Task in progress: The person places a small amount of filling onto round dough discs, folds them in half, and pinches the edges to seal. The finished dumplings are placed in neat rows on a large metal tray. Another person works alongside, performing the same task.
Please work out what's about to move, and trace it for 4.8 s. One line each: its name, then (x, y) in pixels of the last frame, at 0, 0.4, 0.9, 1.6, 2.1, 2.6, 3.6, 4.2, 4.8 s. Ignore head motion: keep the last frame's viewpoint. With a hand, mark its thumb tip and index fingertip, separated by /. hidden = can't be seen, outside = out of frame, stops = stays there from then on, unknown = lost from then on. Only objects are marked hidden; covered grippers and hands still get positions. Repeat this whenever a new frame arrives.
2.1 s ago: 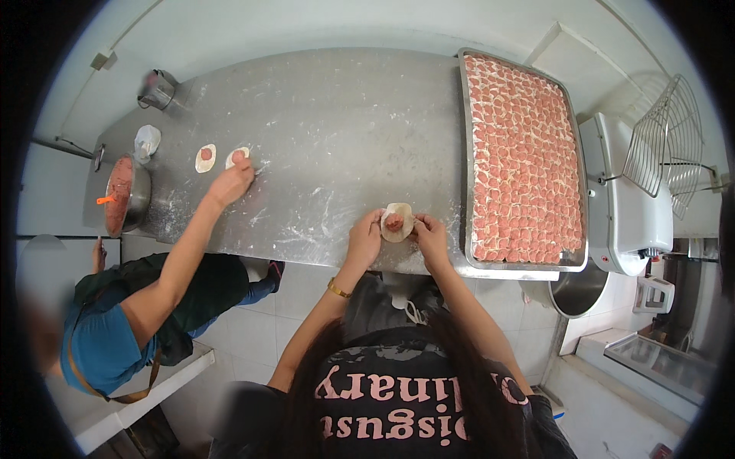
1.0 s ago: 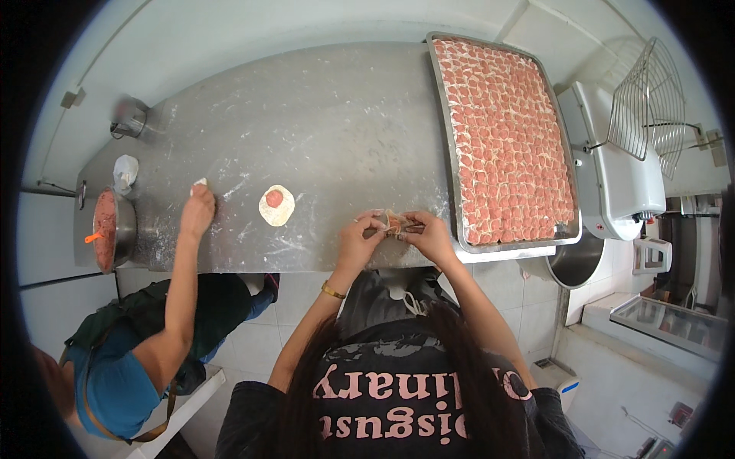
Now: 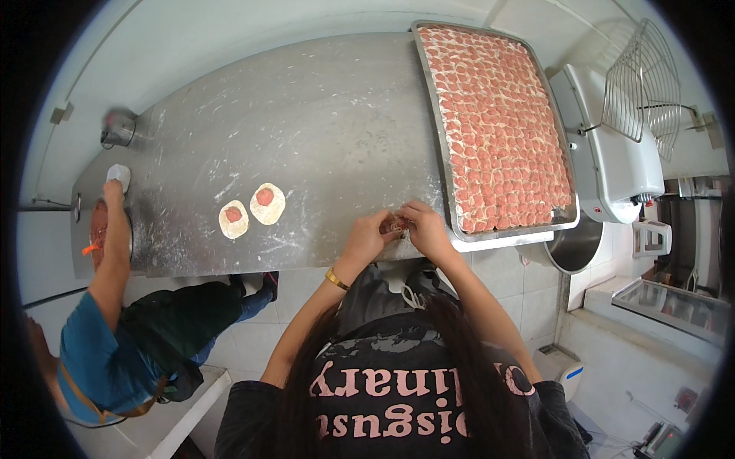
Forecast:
dumpling wrapper with meat filling: (396, 223) (397, 221) (398, 220) (383, 219) (557, 216) (547, 210) hidden (552, 208) (549, 207)
left hand: (397, 232)/(391, 218) (392, 232)/(389, 219) (392, 229)/(390, 216) (377, 227)/(375, 215) (360, 219)/(357, 214) (363, 218)/(360, 214) (342, 219)/(336, 215) (278, 223)/(272, 226) (268, 209)/(275, 202)
right hand: (411, 222)/(401, 210) (410, 225)/(401, 213) (412, 224)/(403, 211) (395, 224)/(388, 214) (553, 223)/(559, 208) (550, 211)/(551, 207) (551, 211)/(556, 200) stops

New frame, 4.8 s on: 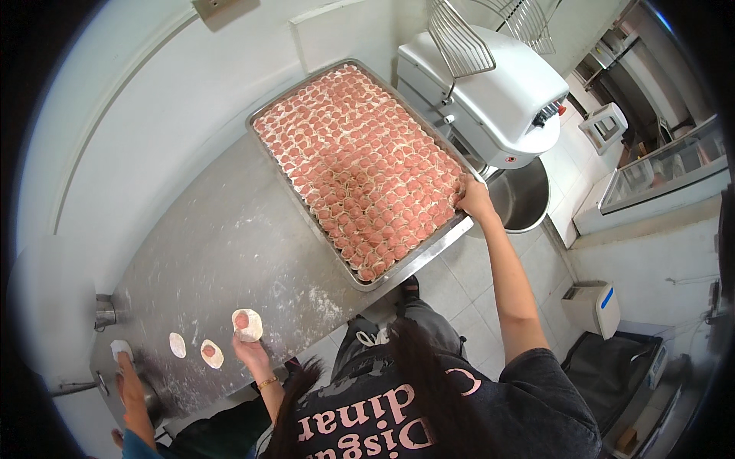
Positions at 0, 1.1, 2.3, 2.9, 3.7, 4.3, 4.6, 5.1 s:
dumpling wrapper with meat filling: (246, 325) (297, 289) (304, 291) (320, 300) (319, 304) (321, 302) (322, 300) (312, 299)
left hand: (233, 334)/(236, 325) (283, 298)/(284, 283) (299, 302)/(294, 299) (321, 308)/(313, 302) (325, 310)/(314, 300) (321, 308)/(314, 300) (324, 306)/(316, 299) (313, 304)/(308, 294)
right hand: (459, 201)/(464, 183) (316, 281)/(311, 282) (319, 293)/(315, 284) (330, 297)/(321, 287) (331, 299)/(317, 292) (334, 296)/(320, 290) (335, 293)/(320, 285) (325, 299)/(315, 292)

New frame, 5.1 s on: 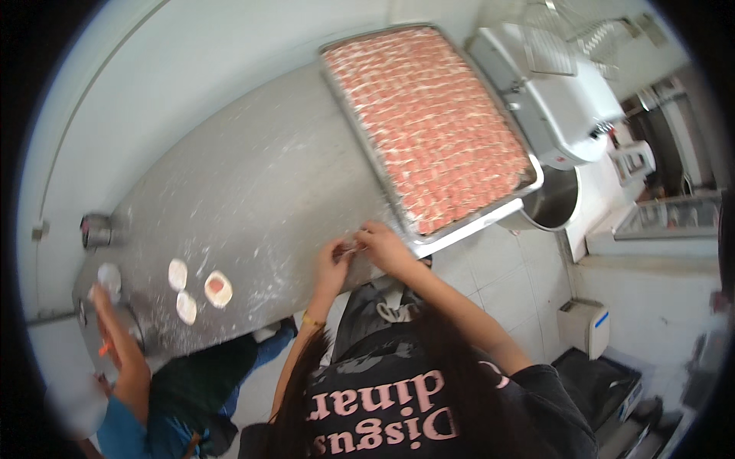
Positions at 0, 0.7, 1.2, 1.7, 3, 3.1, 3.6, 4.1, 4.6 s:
dumpling wrapper with meat filling: (350, 244) (549, 184) (544, 179) (516, 181) (512, 182) (512, 182) hidden hidden hidden
left hand: (349, 250)/(345, 239) (504, 184)/(516, 184) (505, 188)/(505, 189) (501, 184)/(501, 185) (490, 170)/(503, 169) (484, 168)/(499, 164) (362, 206)/(371, 182) (358, 217)/(363, 192) (351, 228)/(352, 205)
right hand: (366, 246)/(357, 237) (544, 194)/(546, 178) (545, 186)/(544, 171) (520, 185)/(517, 178) (509, 185)/(507, 183) (510, 186)/(507, 184) (516, 188)/(509, 191) (521, 191)/(509, 188) (524, 185)/(509, 178)

